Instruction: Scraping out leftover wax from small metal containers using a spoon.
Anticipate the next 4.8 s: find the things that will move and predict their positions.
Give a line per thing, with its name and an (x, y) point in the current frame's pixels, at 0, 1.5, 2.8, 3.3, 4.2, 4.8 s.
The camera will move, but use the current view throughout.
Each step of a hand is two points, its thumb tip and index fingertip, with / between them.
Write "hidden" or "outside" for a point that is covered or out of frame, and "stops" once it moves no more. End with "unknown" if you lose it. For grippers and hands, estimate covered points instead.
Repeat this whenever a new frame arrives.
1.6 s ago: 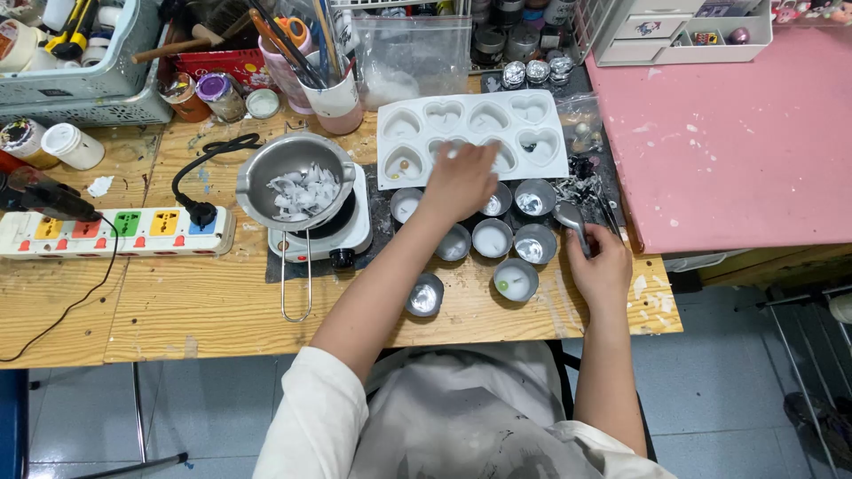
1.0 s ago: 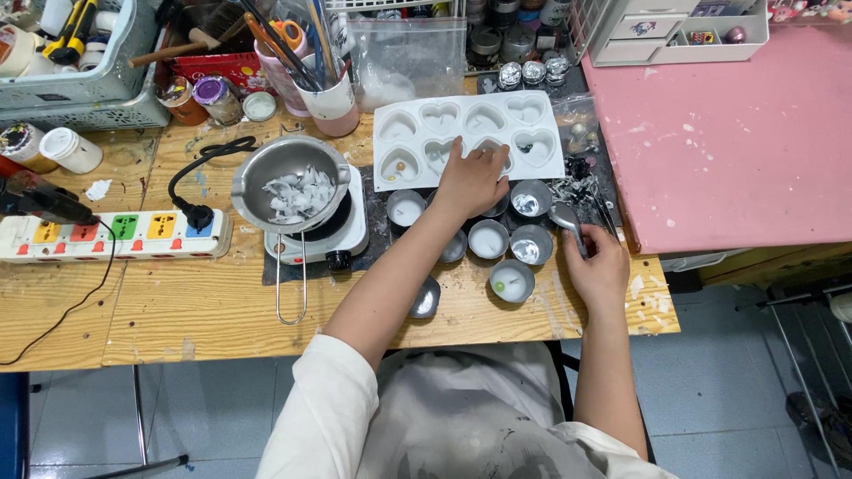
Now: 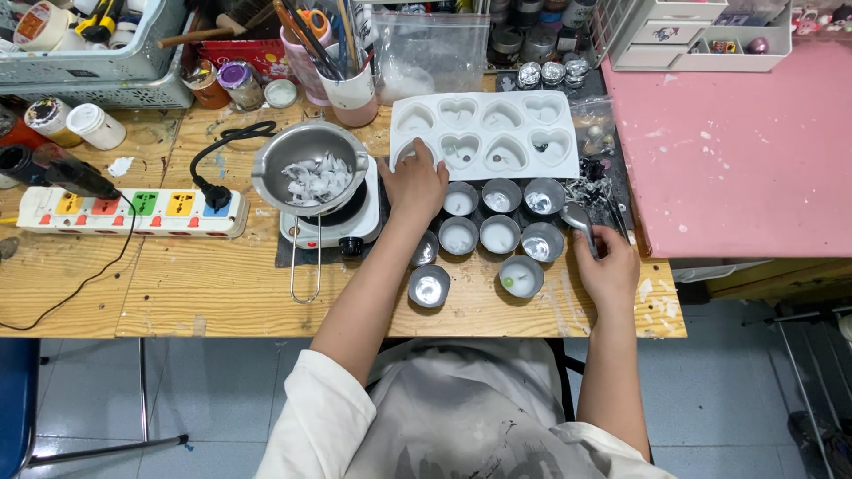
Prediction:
metal spoon: (587, 232) (585, 233) (598, 232) (600, 233) (537, 227) (531, 211)
left hand: (441, 166)/(414, 139) (485, 114)/(468, 98) (497, 261)/(493, 212) (498, 261)/(497, 215) (499, 265)/(488, 223) (496, 256)/(493, 208)
right hand: (578, 234)/(590, 233) (577, 235)/(589, 233) (589, 234)/(594, 233) (590, 234)/(595, 236) (518, 235)/(532, 231) (515, 225)/(518, 214)

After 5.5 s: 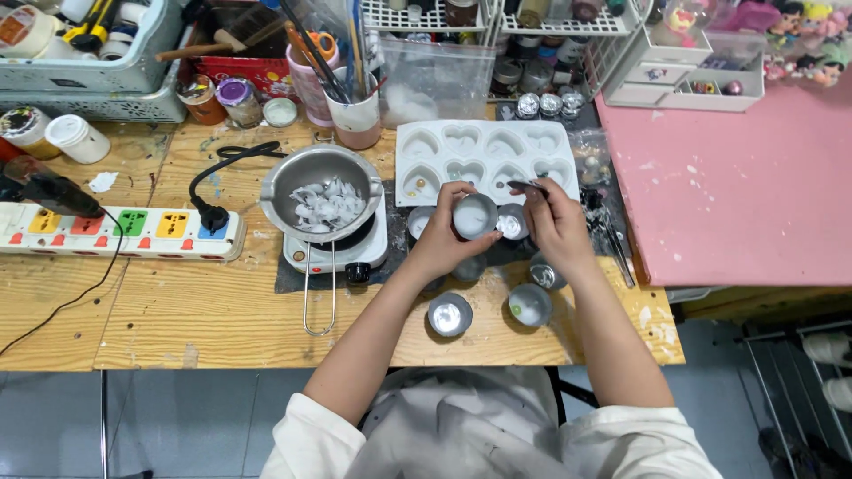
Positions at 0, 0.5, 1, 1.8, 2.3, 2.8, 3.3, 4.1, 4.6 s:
metal spoon: (535, 189) (498, 210) (480, 200) (474, 219) (486, 225) (504, 224) (428, 172) (464, 167) (477, 210)
small round metal tin: (473, 216) (465, 197) (464, 204) (463, 208) (470, 211) (467, 206) (464, 204) (460, 201) (467, 211)
left hand: (497, 238)/(473, 190) (442, 189)/(463, 170) (433, 193)/(461, 180) (432, 195)/(459, 182) (446, 201)/(465, 185) (449, 199)/(464, 181) (449, 192)/(450, 176) (422, 187)/(459, 179) (427, 189)/(465, 186)
right hand: (530, 193)/(516, 196) (506, 216)/(510, 213) (496, 208)/(502, 210) (483, 231)/(494, 233) (480, 221)/(490, 237) (492, 219)/(502, 243) (416, 170)/(433, 185) (463, 171)/(486, 168) (509, 220)/(513, 221)

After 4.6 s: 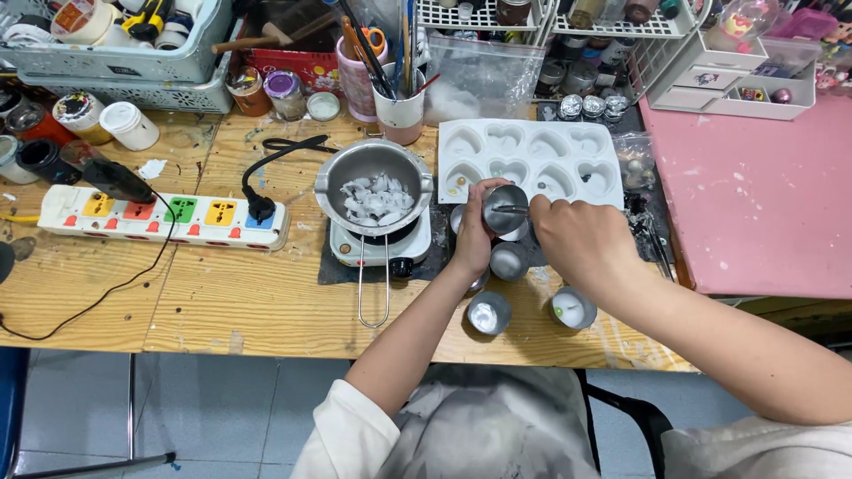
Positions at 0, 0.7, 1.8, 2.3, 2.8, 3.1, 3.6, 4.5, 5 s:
metal spoon: (522, 209) (525, 215) (518, 192) (408, 161) (501, 155) (529, 197) (531, 194) (535, 204) (521, 212)
small round metal tin: (506, 210) (505, 214) (486, 205) (489, 202) (494, 199) (498, 202) (514, 208) (511, 207) (508, 213)
left hand: (468, 186)/(506, 184) (477, 191)/(513, 197) (454, 188)/(481, 179) (500, 207)/(498, 196) (460, 189)/(490, 176) (463, 188)/(496, 176) (480, 190)/(517, 184) (482, 192)/(513, 182) (478, 190)/(511, 187)
right hand: (555, 221)/(558, 222) (521, 229)/(539, 240) (498, 176)/(508, 208) (392, 183)/(431, 155) (507, 160)/(525, 157) (558, 208)/(570, 208) (567, 209)/(565, 200) (570, 224)/(571, 217) (551, 232)/(550, 227)

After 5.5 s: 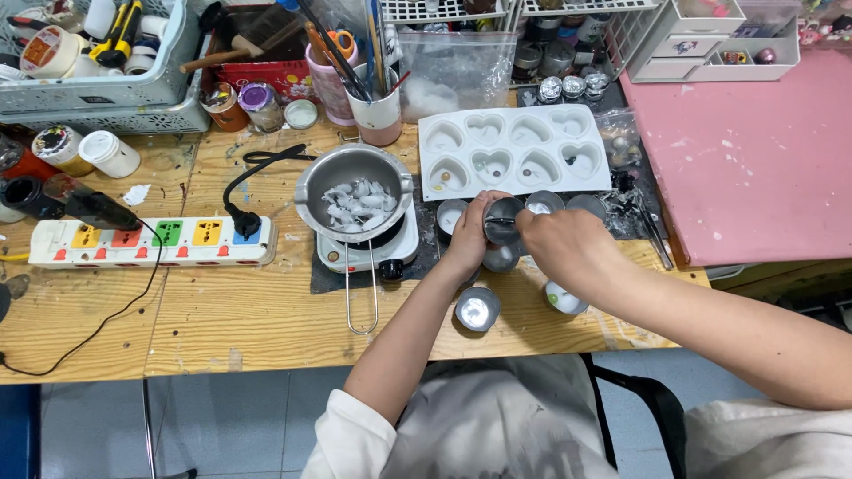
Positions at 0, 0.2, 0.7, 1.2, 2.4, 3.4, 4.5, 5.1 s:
metal spoon: (510, 222) (511, 230) (516, 243) (528, 236) (402, 166) (510, 196) (503, 210) (518, 199)
small round metal tin: (503, 221) (504, 227) (506, 236) (510, 234) hidden (481, 203) (489, 215) (487, 208)
left hand: (480, 192)/(511, 203) (485, 200)/(510, 211) (496, 206)/(511, 225) (496, 206)/(511, 214) (472, 197)/(489, 214) (448, 183)/(488, 183) (463, 184)/(502, 201) (455, 180)/(496, 188)
right hand: (544, 236)/(542, 230) (542, 242)/(544, 240) (545, 253)/(541, 246) (520, 242)/(540, 264) (388, 196)/(428, 162) (524, 204)/(542, 201) (540, 218)/(534, 206) (549, 214)/(552, 212)

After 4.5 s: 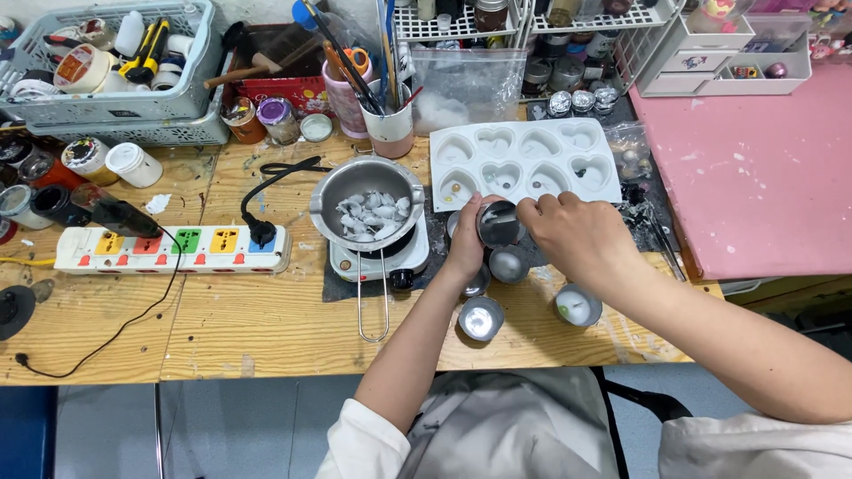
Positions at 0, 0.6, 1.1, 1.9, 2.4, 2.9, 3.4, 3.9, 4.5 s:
metal spoon: (511, 218) (526, 208) (507, 216) (523, 223) (510, 220) (519, 223) (527, 237) (539, 211) (538, 226)
left hand: (473, 193)/(511, 210) (465, 189)/(505, 197) (471, 196)/(504, 211) (472, 195)/(505, 212) (478, 201)/(507, 213) (487, 201)/(512, 219) stops
right hand: (549, 226)/(543, 215) (557, 223)/(560, 221) (536, 231)/(537, 229) (538, 230)/(554, 234) (541, 237)/(541, 235) (524, 235)/(542, 236) (517, 243)/(529, 259) (545, 221)/(548, 219) (536, 237)/(522, 212)

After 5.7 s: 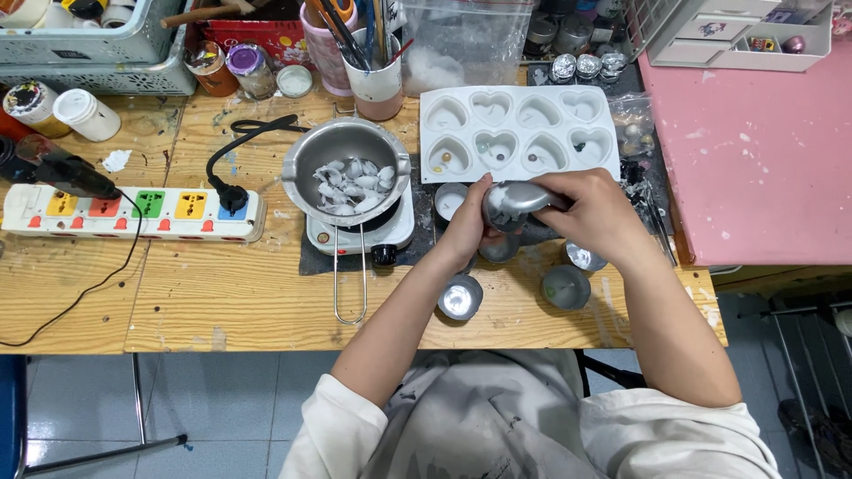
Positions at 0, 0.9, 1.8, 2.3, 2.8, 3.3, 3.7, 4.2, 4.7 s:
metal spoon: (543, 198) (552, 193) (553, 193) (557, 188) (574, 180) (569, 188) (594, 182) (568, 197) (572, 197)
small round metal tin: (503, 209) (506, 209) (505, 211) (511, 215) (515, 224) (517, 210) (534, 219) (536, 229) (535, 230)
left hand: (484, 174)/(510, 201) (488, 178)/(513, 217) (487, 177)/(516, 211) (494, 178)/(524, 200) (506, 186)/(533, 185) (499, 180)/(528, 196) (543, 248)/(538, 176) (534, 231)/(531, 208) (530, 234)/(530, 214)
right hand: (542, 215)/(531, 184) (539, 206)/(544, 172) (538, 203)/(544, 174) (538, 200)/(547, 169) (546, 186)/(553, 171) (545, 202)/(553, 176) (569, 197)/(572, 178) (557, 216)/(556, 190) (562, 216)/(564, 183)

